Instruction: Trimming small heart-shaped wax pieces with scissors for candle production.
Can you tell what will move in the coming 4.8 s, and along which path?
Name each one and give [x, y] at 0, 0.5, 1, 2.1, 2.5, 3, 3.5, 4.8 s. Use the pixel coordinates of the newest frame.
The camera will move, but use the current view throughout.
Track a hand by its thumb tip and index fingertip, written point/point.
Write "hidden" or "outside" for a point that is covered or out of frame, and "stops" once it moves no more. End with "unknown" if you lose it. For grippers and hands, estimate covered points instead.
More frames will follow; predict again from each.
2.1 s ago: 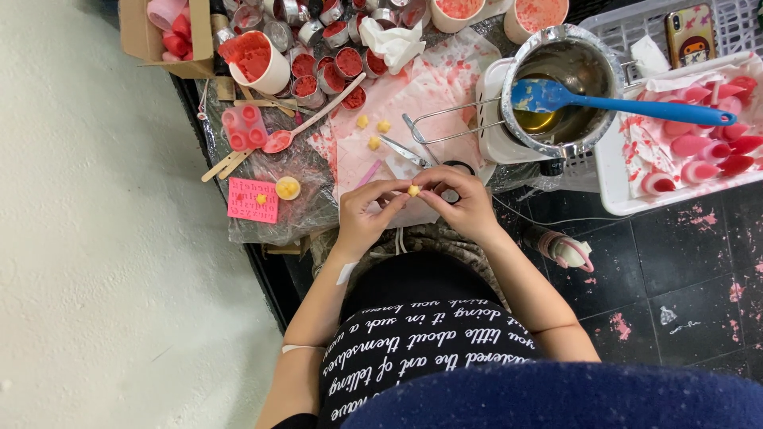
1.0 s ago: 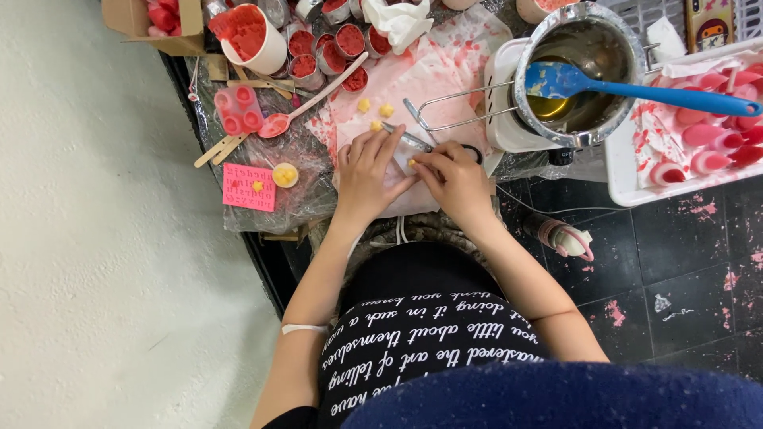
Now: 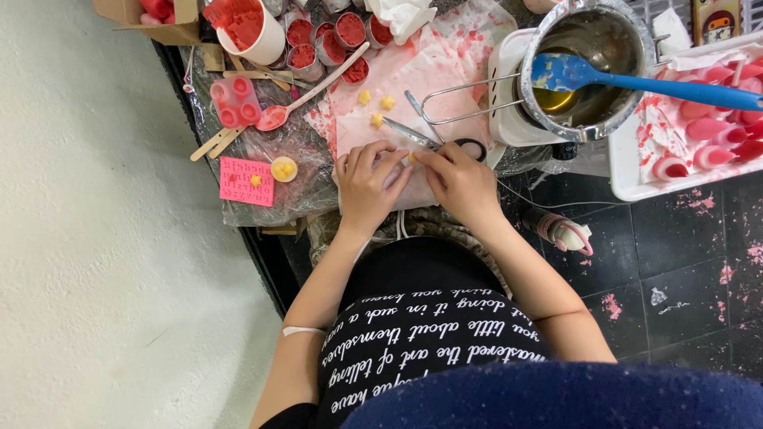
black-handled scissors: [432, 143] [432, 143] [432, 143] [432, 143] [432, 143] [432, 143] [432, 143] [452, 148]
left hand: [408, 169]/[404, 154] [407, 171]/[402, 156] [406, 171]/[402, 157] [417, 186]/[415, 148] [421, 192]/[422, 149] [422, 187]/[416, 146] [429, 194]/[427, 149] [426, 196]/[425, 145]
right hand: [428, 168]/[419, 155] [430, 171]/[415, 154] [432, 168]/[422, 147] [436, 164]/[429, 145] [438, 163]/[432, 146] [441, 163]/[435, 146] [443, 163]/[437, 145] [442, 154]/[452, 143]

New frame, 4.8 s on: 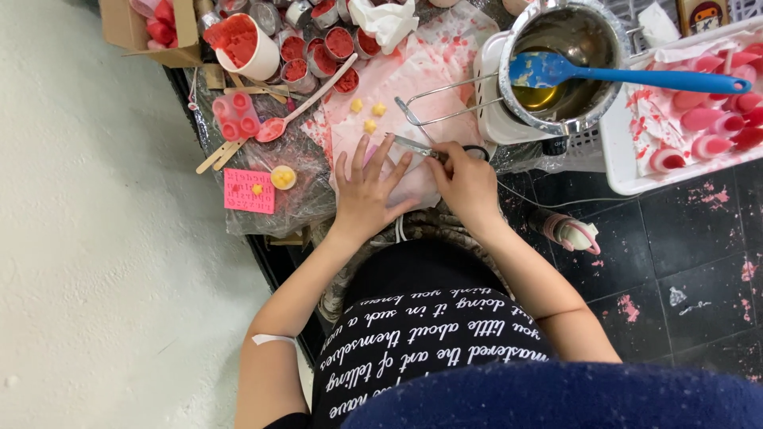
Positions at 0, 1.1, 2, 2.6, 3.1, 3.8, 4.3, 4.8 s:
small yellow wax star: [370, 125] [367, 135] [402, 142] [486, 116] [505, 108] [543, 107] stops
black-handled scissors: [436, 154] [446, 147] [457, 191] [494, 188] [505, 182] [520, 179] [531, 178] [531, 176]
left hand: [417, 202]/[410, 153] [375, 141]/[362, 123] [412, 153]/[402, 128] [494, 137]/[486, 105] [509, 130]/[511, 93] [533, 118]/[542, 92] [536, 126]/[545, 105] [538, 119]/[546, 99]
right hand: [429, 161]/[438, 150] [461, 173]/[461, 151] [461, 219]/[459, 187] [493, 219]/[485, 191] [502, 214]/[497, 187] [511, 214]/[511, 183] [527, 218]/[516, 182] [526, 210]/[519, 182]

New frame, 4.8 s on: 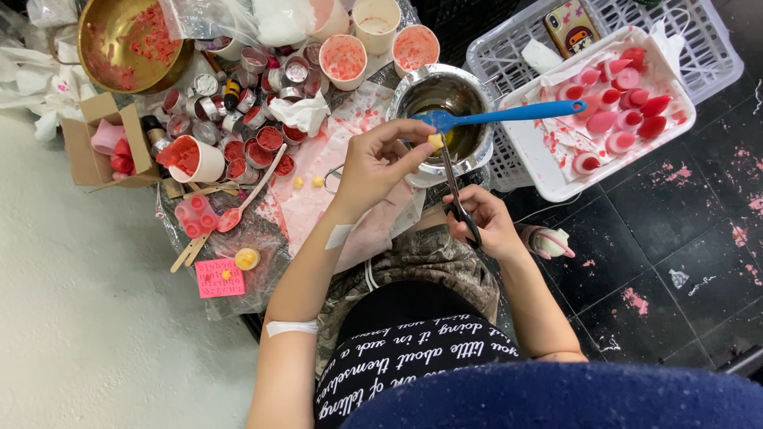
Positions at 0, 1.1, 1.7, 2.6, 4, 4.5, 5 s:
small yellow wax star: [435, 141] [432, 124] stops
left hand: [428, 150]/[431, 133] [427, 134]/[433, 112] [428, 134]/[434, 114] [430, 135]/[437, 114] [430, 139]/[432, 113] stops

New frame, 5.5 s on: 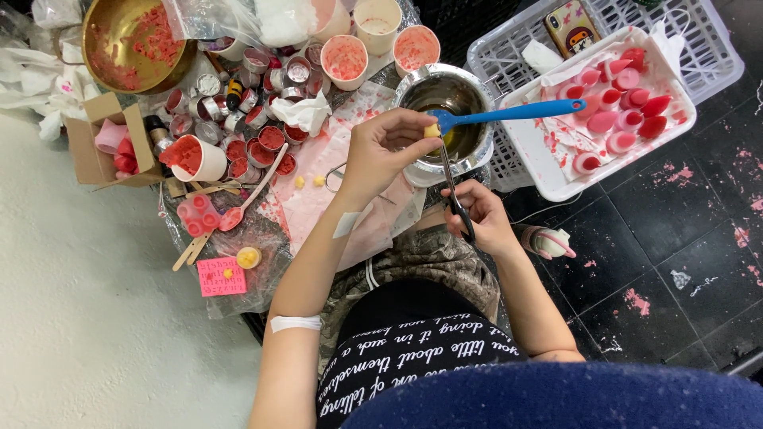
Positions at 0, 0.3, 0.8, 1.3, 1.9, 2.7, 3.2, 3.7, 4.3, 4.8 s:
small yellow wax star: [432, 131] [424, 124] [421, 137] [424, 136] [427, 137] [344, 181] [217, 274] [224, 271] stops
black-handled scissors: [452, 189] [458, 184] [451, 191] [453, 194] [457, 191] [458, 183] [458, 157] [456, 154] [465, 168] [483, 165]
left hand: [435, 144]/[434, 121] [431, 141]/[431, 112] [436, 155]/[423, 129] [436, 154]/[429, 129] [437, 153]/[432, 125] [349, 186]/[348, 165] [218, 278]/[199, 268] [224, 280]/[205, 270] [448, 174]/[444, 136] [476, 144]/[465, 98]
right hand: [452, 217]/[447, 195] [458, 213]/[453, 190] [453, 218]/[449, 196] [455, 223]/[450, 200] [460, 220]/[452, 198] [472, 207]/[452, 192] [485, 175]/[452, 173] [481, 168]/[452, 165] [462, 186]/[462, 176] [482, 195]/[496, 169]

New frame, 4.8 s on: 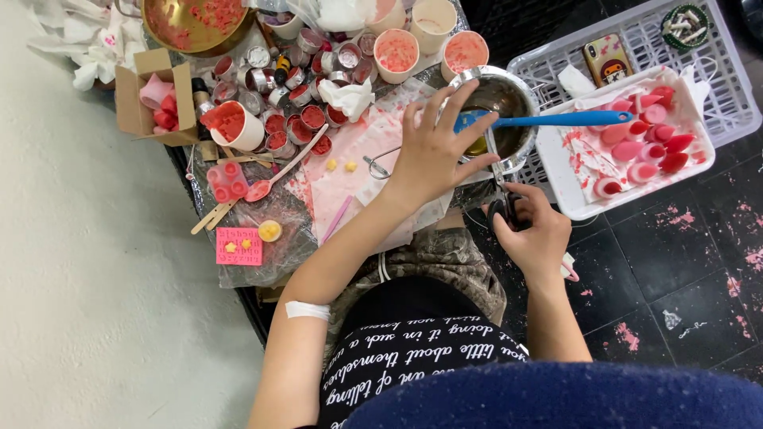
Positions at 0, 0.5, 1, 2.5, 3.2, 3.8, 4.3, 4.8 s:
small yellow wax star: [375, 208] [375, 208] [375, 208] [355, 217] [356, 220] [351, 223] stops
black-handled scissors: [500, 181] [495, 184] [409, 212] [376, 207] stops
small white silicone mold: [373, 201] [373, 201] [373, 201] [354, 203] [355, 205] [352, 202] [347, 216] [337, 218]
left hand: [497, 160]/[493, 115] [377, 127]/[380, 107] [376, 222]/[348, 184] [346, 228]/[333, 213] [347, 231]/[335, 213] [338, 229]/[331, 221] [336, 226]/[325, 216] [338, 228]/[325, 214]
right hand: [494, 210]/[512, 187] [489, 208]/[507, 185] [425, 234]/[422, 206] [368, 217]/[363, 218] [368, 221]/[370, 228] [362, 215]/[357, 226] [356, 228]/[351, 219] [352, 228]/[348, 221]

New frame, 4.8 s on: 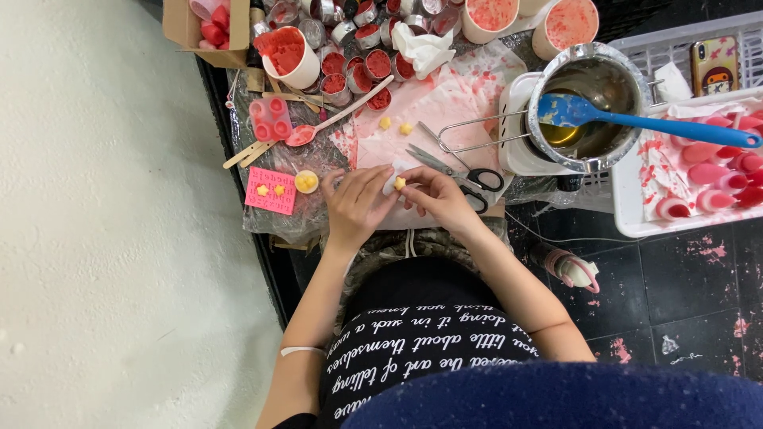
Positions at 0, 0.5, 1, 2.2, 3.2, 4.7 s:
small yellow wax star: [399, 184] [398, 184] [395, 188] [406, 192] [378, 205] [312, 212]
left hand: [395, 187]/[389, 169] [399, 191]/[391, 179] [394, 193]/[383, 182] [407, 201]/[395, 188] [372, 214]/[370, 199] [317, 219]/[303, 206]
right hand: [405, 191]/[400, 181] [406, 192]/[403, 178] [405, 193]/[403, 183] [416, 191]/[410, 188] [415, 190]/[411, 181] [387, 209]/[385, 203]

